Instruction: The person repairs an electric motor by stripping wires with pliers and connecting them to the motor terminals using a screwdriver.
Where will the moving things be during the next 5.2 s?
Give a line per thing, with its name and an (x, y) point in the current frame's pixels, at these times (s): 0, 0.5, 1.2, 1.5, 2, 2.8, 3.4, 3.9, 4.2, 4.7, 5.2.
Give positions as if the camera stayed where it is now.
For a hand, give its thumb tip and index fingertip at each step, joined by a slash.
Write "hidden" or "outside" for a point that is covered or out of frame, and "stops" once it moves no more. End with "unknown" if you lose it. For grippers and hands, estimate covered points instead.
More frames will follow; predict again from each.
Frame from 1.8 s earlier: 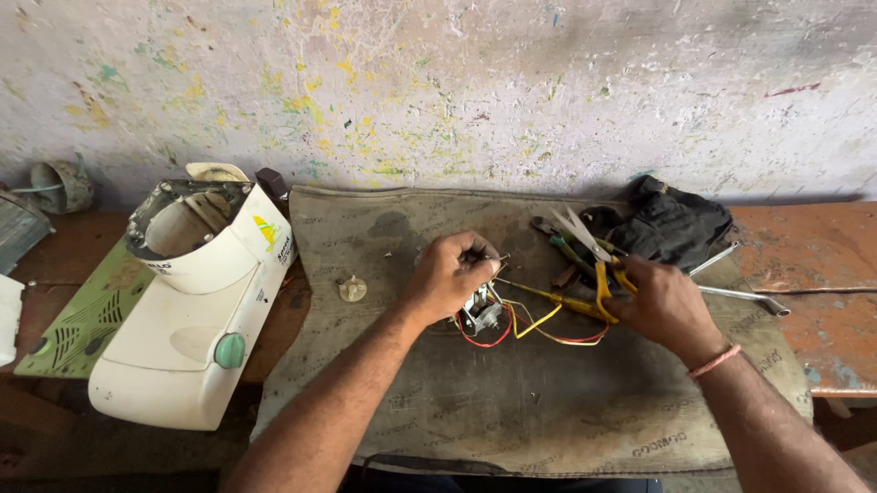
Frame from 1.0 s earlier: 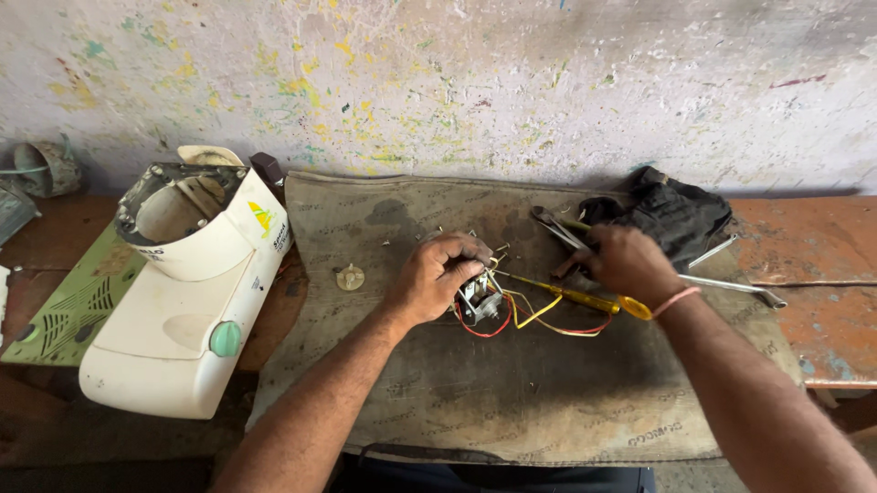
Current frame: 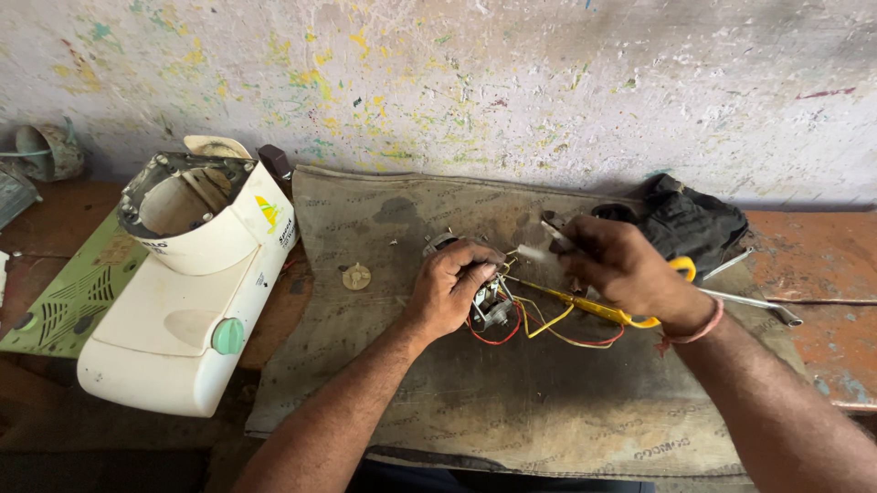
yellow-handled scissors: (617, 277) (597, 252) (613, 252) (631, 239) (600, 244) (528, 290) (577, 254) (625, 217) (597, 208) (604, 220) (622, 228)
electric motor with wires: (480, 290) (479, 289) (474, 287) (476, 286) (472, 284) stops
right hand: (562, 266)/(559, 256) (508, 281)/(514, 261) (522, 286)/(527, 270) (535, 275)/(540, 258) (515, 284)/(525, 278) (501, 265)/(514, 273) (593, 192)/(595, 197) (547, 265)/(543, 247) (542, 274)/(533, 262) (539, 289)/(542, 283) (543, 276)/(534, 261)

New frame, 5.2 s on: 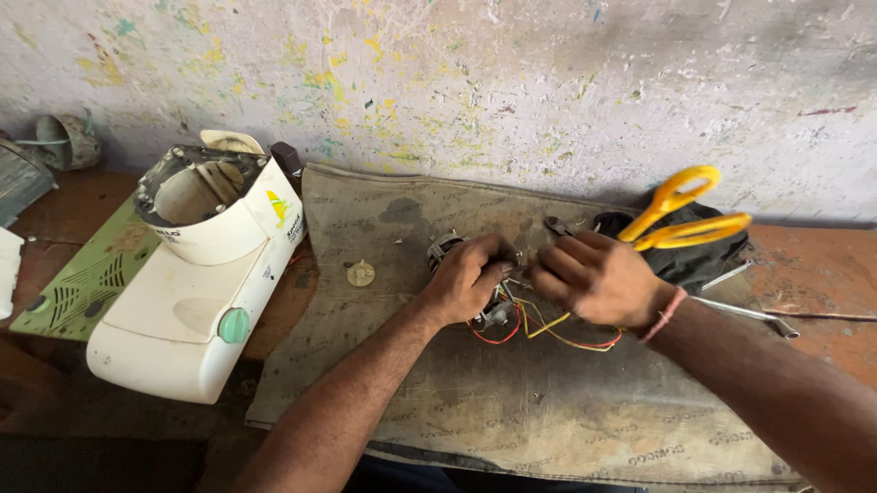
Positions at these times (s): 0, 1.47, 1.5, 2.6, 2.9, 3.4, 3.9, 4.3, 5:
yellow-handled scissors: (633, 240) (572, 330) (572, 329) (644, 217) (602, 218) (638, 247) (610, 232) (619, 243) (617, 245)
right hand: (554, 284)/(545, 269) (519, 252)/(524, 267) (519, 251)/(524, 266) (567, 279)/(559, 264) (550, 285)/(543, 274) (565, 310)/(560, 304) (550, 287)/(541, 276) (549, 299)/(546, 294) (541, 283)/(532, 267)

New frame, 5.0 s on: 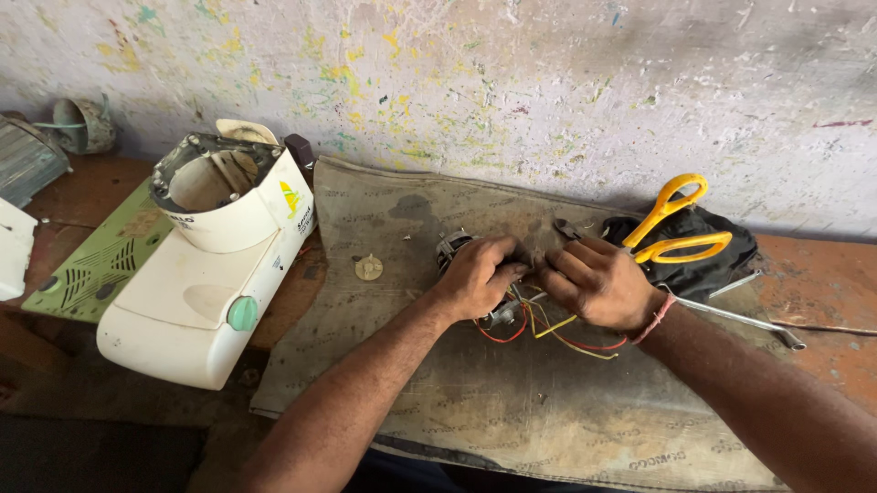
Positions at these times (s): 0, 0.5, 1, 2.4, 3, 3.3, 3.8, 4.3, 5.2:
yellow-handled scissors: (632, 251) (636, 254) (662, 255) (625, 292) (698, 289) (726, 310) (691, 321) stops
electric motor with wires: (484, 285) (482, 284) (484, 283) (481, 284) (483, 287) (492, 290) (502, 293) (506, 298) (498, 300)
left hand: (524, 268)/(519, 262) (522, 272)/(519, 264) (523, 271)/(517, 261) (518, 268)/(509, 263) (523, 271)/(514, 266) (532, 272)/(536, 265) (527, 276)/(524, 267) (519, 279)/(527, 270) (521, 270)/(511, 261)
right hand: (552, 286)/(543, 270) (546, 292)/(553, 279) (567, 286)/(565, 272) (532, 281)/(543, 274) (604, 266)/(623, 264) (627, 277)/(647, 272) (551, 331)/(559, 306) (538, 294)/(537, 276) (555, 278)/(552, 272)

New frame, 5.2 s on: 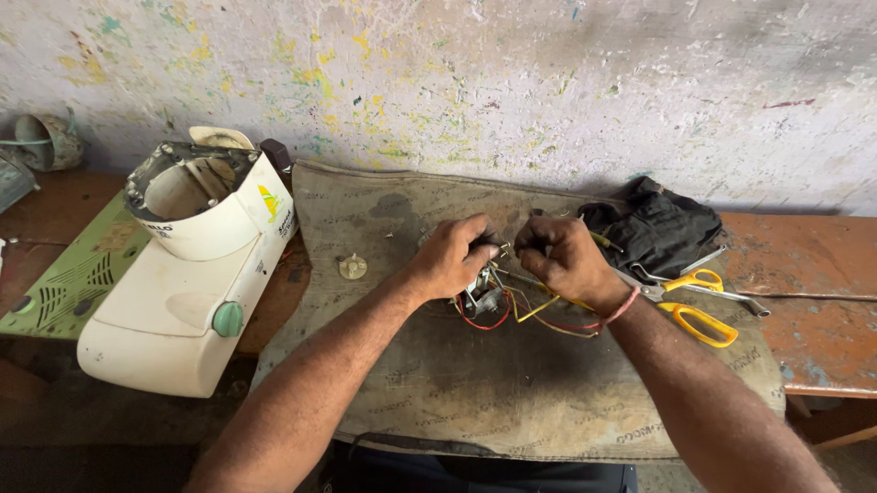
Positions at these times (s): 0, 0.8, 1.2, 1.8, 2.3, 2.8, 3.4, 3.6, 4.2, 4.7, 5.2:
electric motor with wires: (476, 281) (479, 272) (483, 271) (481, 271) (479, 270) (478, 268) (480, 267) (479, 267) (477, 267) (477, 263) (485, 262)
left hand: (494, 250)/(485, 242) (472, 271)/(473, 260) (478, 269)/(476, 264) (476, 272)/(472, 265) (470, 276)/(467, 265) (477, 285)/(463, 267) (474, 280)/(466, 271) (475, 281)/(468, 272) (477, 280)/(469, 273) (475, 278)/(470, 265) (480, 253)/(483, 247)
right hand: (527, 255)/(524, 250) (478, 310)/(499, 270) (478, 308)/(500, 265) (478, 308)/(503, 264) (477, 311)/(502, 264) (480, 310)/(500, 265) (483, 310)/(502, 268) (483, 311)/(502, 268) (485, 311)/(501, 270) (481, 309)/(500, 268) (487, 305)/(510, 269)

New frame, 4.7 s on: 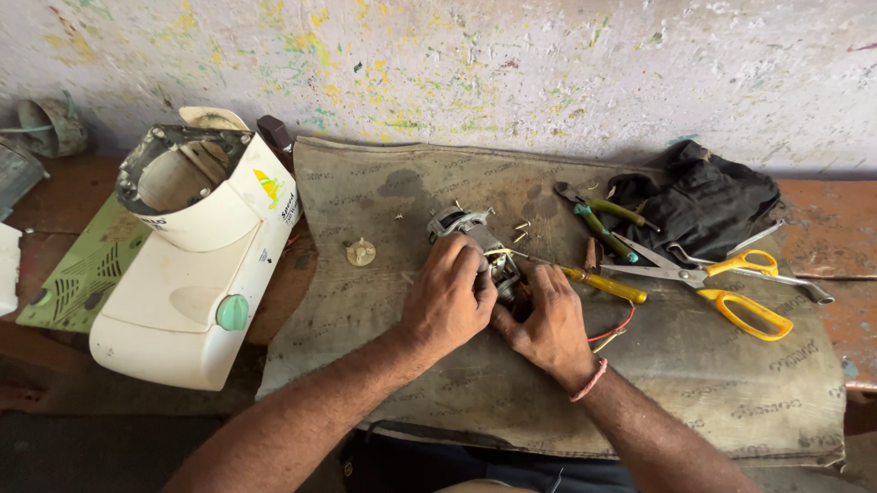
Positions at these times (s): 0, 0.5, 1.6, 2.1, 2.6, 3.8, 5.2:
left hand: (486, 276)/(479, 262) (491, 248)/(494, 241) (516, 242)/(537, 204) (512, 249)/(556, 208) (518, 254)/(563, 213) (514, 263)/(565, 219) (518, 272)/(556, 239)
right hand: (494, 309)/(514, 263) (501, 303)/(526, 262) (508, 297)/(528, 265) (508, 298)/(528, 259) (509, 299)/(527, 267) (510, 299)/(527, 272) (507, 302)/(532, 286)

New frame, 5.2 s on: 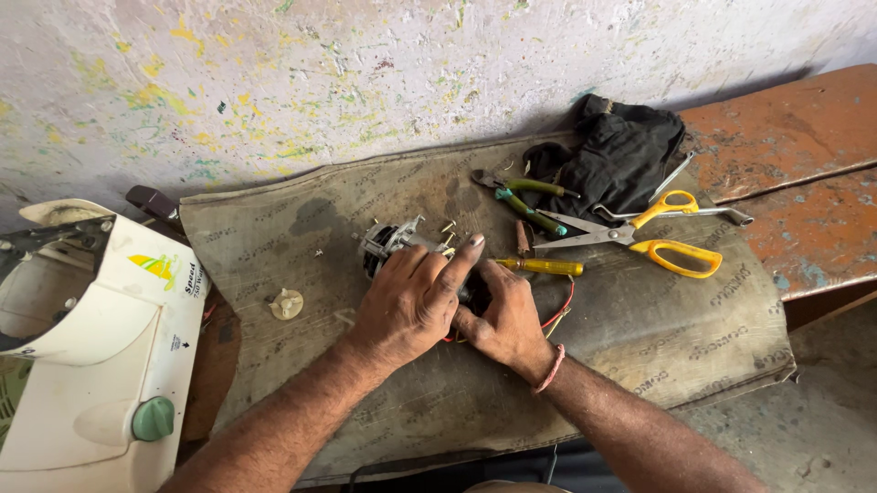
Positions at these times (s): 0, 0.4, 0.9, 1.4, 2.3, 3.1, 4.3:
left hand: (450, 277)/(472, 243) (452, 287)/(468, 242) (453, 282)/(470, 250) (448, 280)/(476, 245) (449, 277)/(475, 234) (445, 279)/(474, 242) (435, 287)/(439, 272)
right hand: (451, 308)/(473, 282) (451, 308)/(473, 280) (455, 308)/(477, 286) (454, 308)/(473, 282) (456, 310)/(465, 267) stops

